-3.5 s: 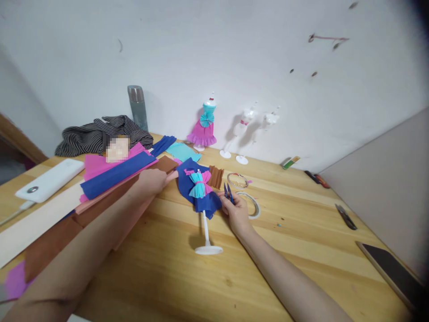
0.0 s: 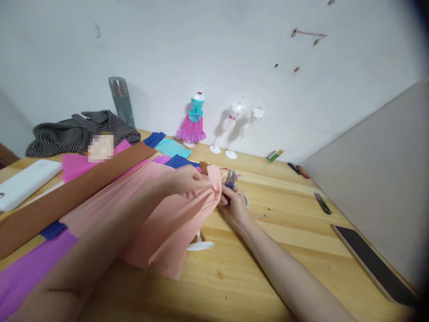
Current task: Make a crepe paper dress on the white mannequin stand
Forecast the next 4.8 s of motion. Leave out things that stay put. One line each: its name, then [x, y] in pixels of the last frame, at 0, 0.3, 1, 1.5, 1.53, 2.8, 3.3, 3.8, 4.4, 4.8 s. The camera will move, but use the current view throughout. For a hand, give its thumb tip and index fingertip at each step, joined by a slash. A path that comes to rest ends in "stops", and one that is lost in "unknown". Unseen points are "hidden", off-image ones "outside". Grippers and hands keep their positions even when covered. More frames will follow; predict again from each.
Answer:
blue-handled thread snips: [230, 182] [228, 183] [240, 190] [235, 191] [236, 193] [233, 192] [201, 234] [193, 243] [223, 203] [221, 213]
peach crepe paper sheet: [164, 224] [158, 224] [173, 232] [186, 239] [186, 241] [164, 209] [146, 213] [143, 215] [160, 207] [161, 209]
left hand: [210, 185]/[198, 192] [215, 217]/[202, 211] [225, 192]/[218, 197] [209, 175]/[212, 152] [210, 174]/[213, 153] [166, 146]/[162, 146] unknown
right hand: [220, 184]/[221, 186] [216, 185]/[219, 187] [235, 189]/[231, 197] [226, 208]/[230, 205] [227, 212]/[230, 207] [216, 205]/[222, 202] [190, 235]/[196, 242] [189, 245]/[188, 252] [212, 209]/[221, 215] [204, 219]/[210, 221]

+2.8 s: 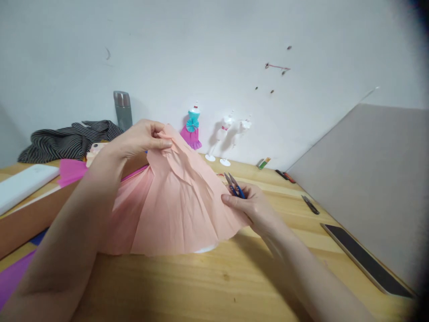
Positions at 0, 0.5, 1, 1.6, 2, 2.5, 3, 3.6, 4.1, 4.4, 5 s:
blue-handled thread snips: [235, 186] [208, 227] [200, 239] [226, 196] [226, 204] [203, 229] [220, 195] [236, 180] [236, 175] [234, 189] [233, 190]
peach crepe paper sheet: [171, 204] [153, 209] [150, 210] [167, 202] [167, 206] [154, 202] [160, 195] [166, 191] [171, 193] [173, 198] [171, 189]
right hand: [221, 197]/[225, 197] [197, 228]/[203, 236] [196, 240]/[195, 248] [217, 202]/[225, 209] [211, 209]/[215, 214] [194, 232]/[200, 232] [210, 198]/[216, 205] [228, 182]/[233, 190] [240, 175]/[231, 182] [222, 190]/[227, 194] [224, 191]/[231, 201]

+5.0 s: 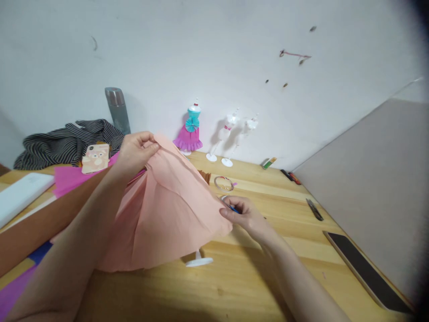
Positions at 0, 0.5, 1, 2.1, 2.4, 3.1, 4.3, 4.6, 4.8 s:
peach crepe paper sheet: [164, 208] [166, 214] [162, 207] [156, 196] stops
left hand: [158, 148]/[160, 150] [162, 152]/[162, 154] [155, 147]/[155, 146] [137, 136]/[137, 133] stops
right hand: [221, 210]/[228, 217] [223, 214]/[234, 222] [232, 197]/[238, 212] [237, 194]/[231, 210] [231, 196]/[226, 212] stops

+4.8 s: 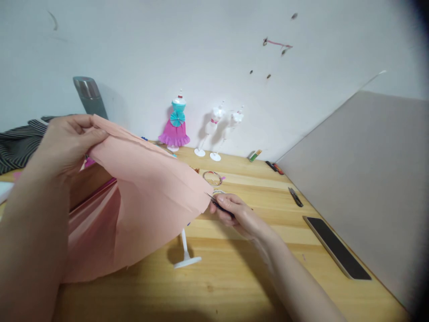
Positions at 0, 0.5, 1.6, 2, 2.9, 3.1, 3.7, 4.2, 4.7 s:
blue-handled thread snips: [220, 206] [219, 206] [222, 206] [234, 182] [226, 194] [232, 192] [236, 193] [230, 199] [226, 198]
peach crepe paper sheet: [139, 199] [139, 200] [140, 200] [140, 203] [164, 225] [158, 223] [145, 224] [143, 236] [143, 235]
left hand: [112, 134]/[111, 130] [112, 135]/[113, 131] [112, 134]/[111, 129] [113, 136]/[115, 134] [177, 174]/[175, 168] [205, 233]/[203, 188] [198, 206]/[202, 204] [192, 200]/[180, 209] [193, 205]/[182, 211]
right hand: [215, 196]/[214, 212] [215, 196]/[213, 213] [218, 195]/[215, 212] [228, 188]/[228, 197] [215, 205]/[218, 205] [220, 201]/[217, 199] [221, 198]/[223, 202] [212, 204]/[215, 188] [210, 200]/[211, 189]

